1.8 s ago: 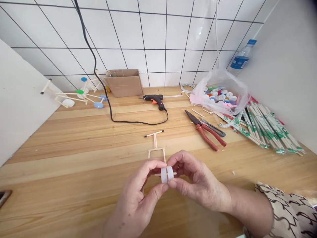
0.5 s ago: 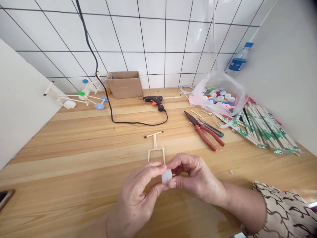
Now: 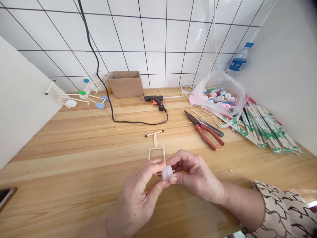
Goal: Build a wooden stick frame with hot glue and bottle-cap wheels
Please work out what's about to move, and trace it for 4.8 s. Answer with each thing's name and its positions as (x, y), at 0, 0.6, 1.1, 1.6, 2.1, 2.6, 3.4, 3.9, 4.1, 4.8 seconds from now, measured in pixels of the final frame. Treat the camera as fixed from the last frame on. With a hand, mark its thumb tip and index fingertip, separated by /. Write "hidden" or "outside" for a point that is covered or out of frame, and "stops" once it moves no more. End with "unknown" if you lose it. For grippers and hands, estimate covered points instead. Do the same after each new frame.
white bottle-cap wheel on wooden axle: (167, 173) (167, 175) (166, 170) (164, 169) (163, 165) (164, 169) (164, 167) (163, 167) (163, 167) (162, 163)
left hand: (162, 177)/(166, 168) (160, 180)/(167, 168) (166, 175)/(167, 166) (163, 174)/(166, 162) (162, 171)/(165, 157) (161, 175)/(166, 162) (162, 173)/(166, 160) (164, 174)/(168, 159) (163, 173)/(168, 160) (164, 170)/(166, 155)
right hand: (168, 182)/(170, 171) (166, 184)/(170, 173) (168, 179)/(171, 166) (167, 176)/(170, 165) (166, 175)/(164, 164) (165, 178)/(167, 169) (165, 173)/(169, 167) (166, 171)/(168, 165) (165, 171)/(167, 166) (168, 162)/(169, 165)

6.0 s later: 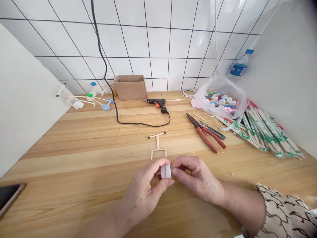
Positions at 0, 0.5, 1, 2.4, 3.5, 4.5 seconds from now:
left hand: (169, 178)/(173, 167) (172, 183)/(172, 175) (171, 183)/(168, 157) (168, 172)/(171, 168) (169, 172)/(172, 169) (169, 175)/(172, 170)
right hand: (171, 170)/(173, 179) (171, 174)/(174, 183) (172, 163)/(176, 171) (172, 174)/(167, 168) (169, 178)/(169, 172) (170, 178)/(169, 173)

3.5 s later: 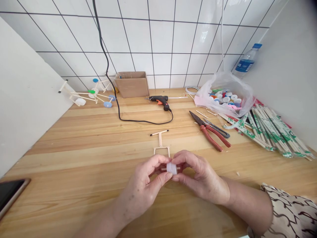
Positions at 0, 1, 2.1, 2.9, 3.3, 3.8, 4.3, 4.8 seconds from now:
right hand: (173, 177)/(172, 170) (174, 177)/(173, 171) (175, 177)/(172, 171) (175, 175)/(172, 163) (176, 177)/(173, 169) stops

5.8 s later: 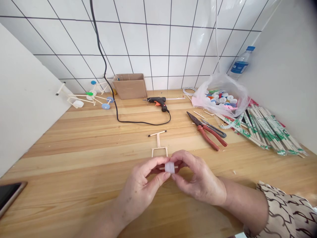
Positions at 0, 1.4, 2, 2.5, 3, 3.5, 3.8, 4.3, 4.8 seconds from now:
left hand: (170, 172)/(175, 162) (169, 171)/(173, 160) (170, 170)/(173, 161) (169, 172)/(173, 163) (169, 171)/(172, 161) (171, 171)/(170, 161) (166, 165)/(172, 159) (169, 167)/(172, 155) (171, 171)/(174, 159)
right hand: (174, 175)/(169, 164) (173, 173)/(170, 164) (172, 174)/(168, 164) (173, 174)/(169, 166) (174, 171)/(168, 164) (174, 171)/(167, 162) (175, 170)/(168, 160) (173, 165)/(173, 156) (174, 167)/(178, 162)

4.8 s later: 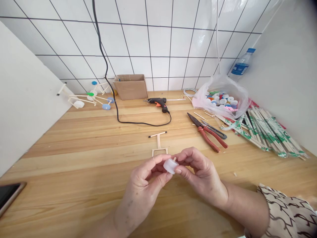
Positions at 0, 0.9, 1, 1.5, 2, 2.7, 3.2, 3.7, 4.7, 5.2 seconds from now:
left hand: (171, 173)/(175, 161) (172, 176)/(175, 159) (173, 176)/(174, 160) (174, 172)/(171, 166) (169, 170)/(170, 164) (172, 170)/(172, 166) (171, 175)/(172, 171) (173, 171)/(175, 164) stops
right hand: (175, 169)/(178, 163) (175, 173)/(172, 166) (174, 173)/(171, 166) (175, 174)/(172, 162) (174, 172)/(173, 163) (170, 176)/(165, 166) (173, 178)/(168, 168) (174, 175)/(168, 165) stops

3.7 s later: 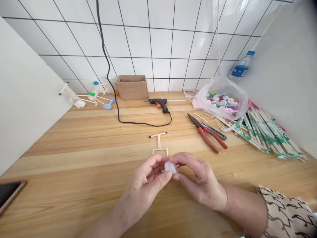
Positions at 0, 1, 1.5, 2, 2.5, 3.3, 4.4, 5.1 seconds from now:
left hand: (173, 171)/(175, 164) (173, 174)/(174, 166) (172, 174)/(174, 166) (171, 174)/(176, 166) (172, 172)/(176, 164) (168, 172)/(171, 162) (174, 181)/(176, 168) (177, 184)/(175, 166)
right hand: (174, 175)/(168, 165) (173, 175)/(167, 165) (174, 174)/(168, 165) (175, 174)/(168, 166) (173, 175)/(167, 163) (176, 166)/(174, 170) (175, 171)/(175, 177) (172, 167)/(176, 175)

